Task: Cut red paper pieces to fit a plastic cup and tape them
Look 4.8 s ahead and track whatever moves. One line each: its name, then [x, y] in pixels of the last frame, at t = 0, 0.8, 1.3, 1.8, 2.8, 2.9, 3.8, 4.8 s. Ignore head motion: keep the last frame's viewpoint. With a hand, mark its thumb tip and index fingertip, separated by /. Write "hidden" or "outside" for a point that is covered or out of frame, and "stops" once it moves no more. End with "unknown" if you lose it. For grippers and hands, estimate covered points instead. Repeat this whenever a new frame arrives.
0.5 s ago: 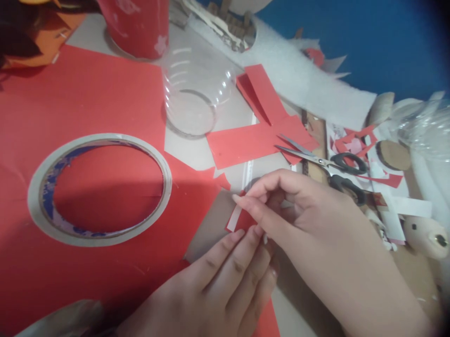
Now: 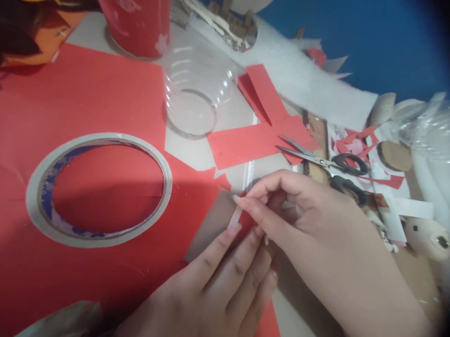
right hand: [245, 197]/[251, 208] [247, 198]/[255, 209] [249, 196]/[251, 200] [297, 181]/[273, 178] [254, 257]/[249, 212] [253, 257]/[249, 212] [250, 261]/[242, 209] [292, 293]/[239, 228]

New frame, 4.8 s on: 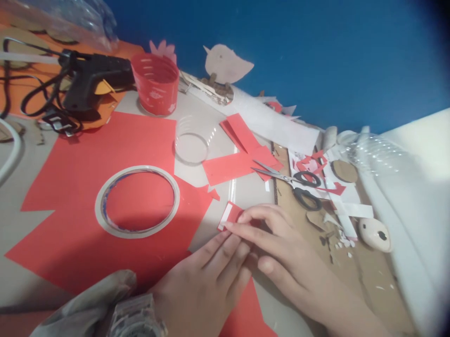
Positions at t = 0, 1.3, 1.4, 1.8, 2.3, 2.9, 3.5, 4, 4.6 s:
left hand: [244, 280]/[251, 259] [241, 285]/[253, 253] [241, 283]/[252, 253] [239, 286]/[252, 254] [238, 289]/[253, 253] outside/[254, 270] [229, 295]/[218, 227] [226, 282]/[216, 224] [223, 280]/[215, 225]
right hand: [256, 259]/[226, 226] [258, 231]/[233, 208] [257, 234]/[233, 211] [259, 234]/[236, 214] [257, 231]/[236, 210] [256, 243]/[238, 215] [243, 269]/[232, 222] [246, 255]/[237, 219] [248, 250]/[237, 221]

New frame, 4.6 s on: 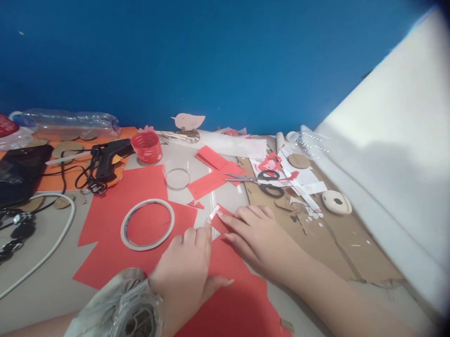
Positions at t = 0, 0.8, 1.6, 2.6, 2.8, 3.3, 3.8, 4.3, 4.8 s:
roll of white double-sided tape: [148, 224] [143, 211] [228, 234] [208, 213] [210, 214] [211, 214] [211, 215] [212, 215] [217, 221]
left hand: [222, 270]/[207, 229] [193, 238]/[187, 236] [237, 254]/[243, 272] [232, 231]/[233, 234] [233, 235]/[232, 242] [234, 238]/[233, 244] [235, 240]/[233, 245] [238, 242]/[230, 252] [242, 243]/[235, 254]
right hand: [227, 237]/[219, 221] [237, 224]/[223, 209] [250, 247]/[253, 207] [248, 251]/[233, 233] [246, 244]/[237, 220] [244, 245]/[235, 225] [241, 249]/[234, 222] [243, 254]/[242, 226] [248, 244]/[249, 245]

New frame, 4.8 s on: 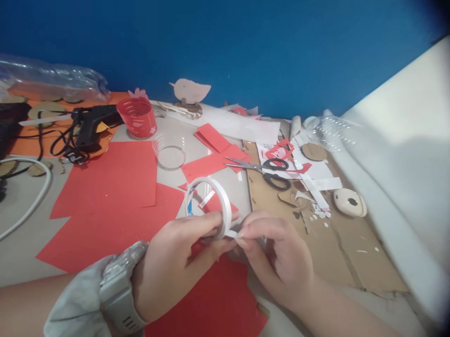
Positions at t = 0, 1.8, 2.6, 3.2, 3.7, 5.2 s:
roll of white double-sided tape: [208, 208] hidden [221, 233] [183, 198] [183, 210] [211, 227]

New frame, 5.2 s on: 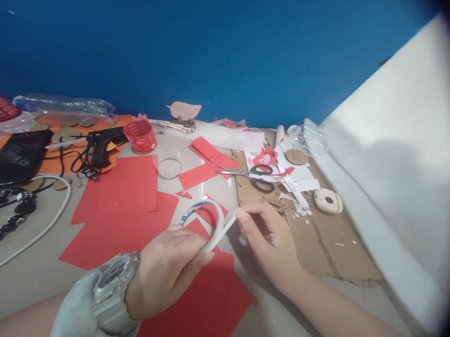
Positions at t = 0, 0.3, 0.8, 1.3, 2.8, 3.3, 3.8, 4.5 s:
roll of white double-sided tape: [201, 226] [204, 229] [206, 228] [197, 225] [191, 218] [186, 215] [178, 204] [177, 204]
left hand: [207, 249]/[196, 265] [208, 256]/[197, 270] [209, 260]/[211, 268] [204, 251]/[204, 269] [199, 242]/[203, 252] [191, 240]/[194, 252] [183, 225]/[189, 231] [183, 223]/[190, 233]
right hand: [240, 214]/[239, 223] [236, 215]/[234, 225] [246, 232]/[221, 201] [226, 245]/[210, 208] [231, 254]/[211, 248] [222, 264]/[200, 252] [213, 257]/[199, 226] [264, 185]/[259, 177]

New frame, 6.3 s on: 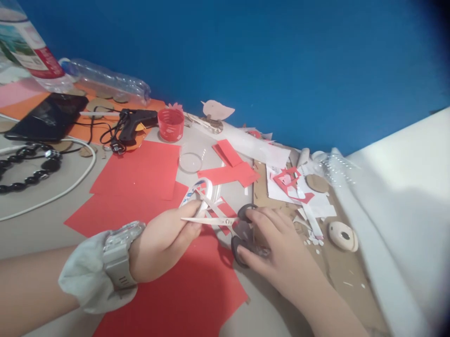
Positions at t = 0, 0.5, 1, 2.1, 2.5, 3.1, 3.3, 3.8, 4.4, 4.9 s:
roll of white double-sided tape: [198, 198] [199, 200] [200, 203] [201, 204] [203, 206] [205, 208] stops
black-handled scissors: [231, 223] [231, 224] [231, 228] [235, 233] [237, 236] [240, 239] stops
right hand: [242, 240]/[241, 217] [244, 237]/[246, 222] [244, 240]/[248, 234] [248, 243]/[257, 244] [252, 243]/[262, 249] [256, 248]/[266, 255] [257, 247]/[265, 254] [254, 248]/[263, 254] stops

